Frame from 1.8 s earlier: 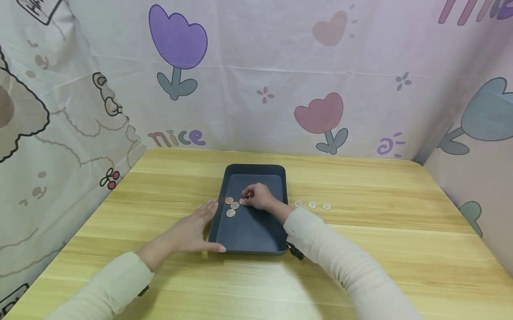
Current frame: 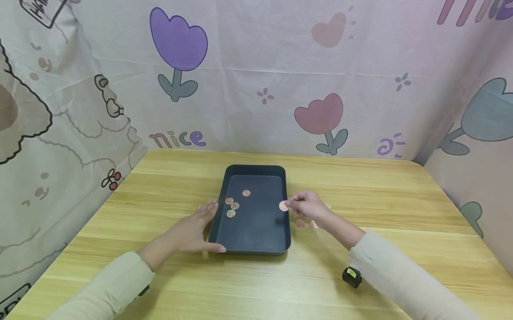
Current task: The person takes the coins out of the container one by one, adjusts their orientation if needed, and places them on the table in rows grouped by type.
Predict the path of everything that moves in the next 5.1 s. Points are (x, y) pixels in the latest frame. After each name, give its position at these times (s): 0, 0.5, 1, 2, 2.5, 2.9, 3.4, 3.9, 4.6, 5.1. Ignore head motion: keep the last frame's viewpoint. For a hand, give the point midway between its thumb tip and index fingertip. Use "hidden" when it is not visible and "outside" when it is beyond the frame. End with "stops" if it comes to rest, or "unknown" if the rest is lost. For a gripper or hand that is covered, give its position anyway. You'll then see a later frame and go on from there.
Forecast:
copper coin: (284, 205) (307, 211) (325, 220) (331, 226) stops
right hand: (282, 207) (306, 213) (325, 222) (332, 229) (317, 210) (289, 204) (259, 199) (232, 198) (227, 202) (228, 206)

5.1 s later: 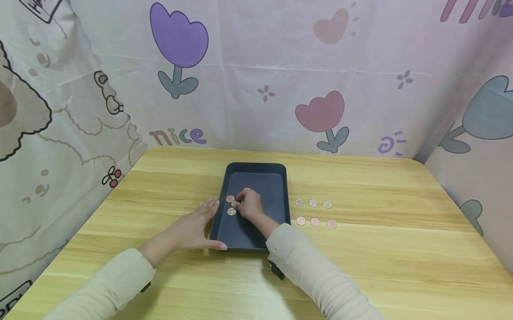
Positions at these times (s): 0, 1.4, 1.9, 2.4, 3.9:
silver coin: (236, 204) (248, 199) (265, 199) (290, 200) (346, 206)
right hand: (229, 204) (246, 199) (262, 199) (289, 201) (345, 209)

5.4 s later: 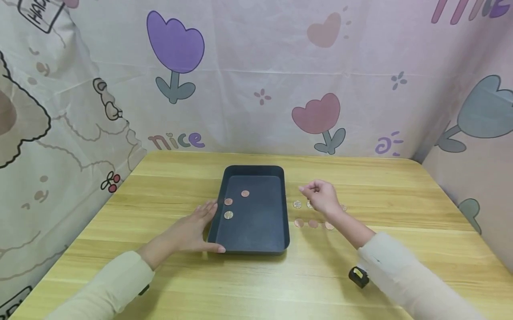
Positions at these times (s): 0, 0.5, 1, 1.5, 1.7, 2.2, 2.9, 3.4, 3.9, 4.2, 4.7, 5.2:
silver coin: (228, 214) (228, 214) (228, 214) (228, 214) (228, 215) (229, 215) (229, 213) (245, 208) (272, 200) (290, 200) (326, 200) (350, 205)
right hand: (297, 191) (257, 198) (231, 202) (221, 211) (221, 215) (222, 218) (226, 214) (242, 208) (271, 202) (290, 202) (327, 203) (353, 209)

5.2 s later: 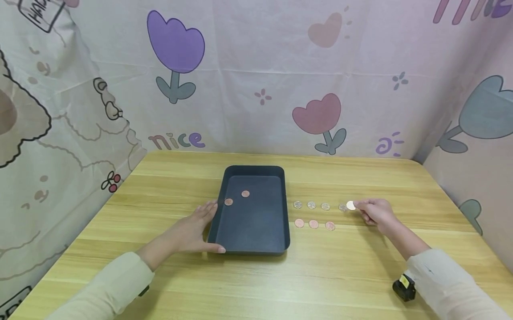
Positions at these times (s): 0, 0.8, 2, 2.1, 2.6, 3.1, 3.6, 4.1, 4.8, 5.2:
right hand: (354, 210) (360, 214) (311, 185) (303, 183) (261, 166) (238, 167) (236, 181) (238, 192) (241, 194) (246, 186)

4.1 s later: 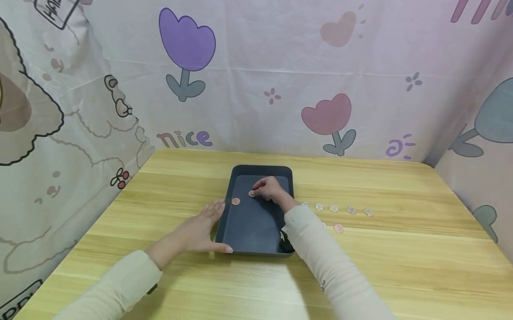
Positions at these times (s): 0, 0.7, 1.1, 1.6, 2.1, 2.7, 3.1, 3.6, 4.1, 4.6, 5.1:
copper coin: (252, 193) (253, 193) (256, 185) (275, 182) (290, 188) (314, 201) (332, 207) (350, 221) (356, 229) stops
right hand: (245, 192) (249, 193) (253, 186) (273, 184) (289, 191) (317, 203) (331, 211) (350, 224) (356, 234) (361, 233) (340, 207)

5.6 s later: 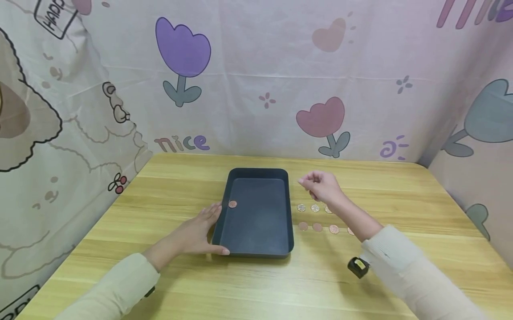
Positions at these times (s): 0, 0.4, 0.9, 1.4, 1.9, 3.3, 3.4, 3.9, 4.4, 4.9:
copper coin: (232, 204) (232, 204) (232, 204) (232, 204) (232, 204) (235, 202) (236, 198) (252, 186) (277, 192) (304, 195)
right hand: (297, 183) (267, 168) (243, 166) (234, 174) (225, 199) (232, 202) (233, 199) (249, 188) (275, 194) (303, 199)

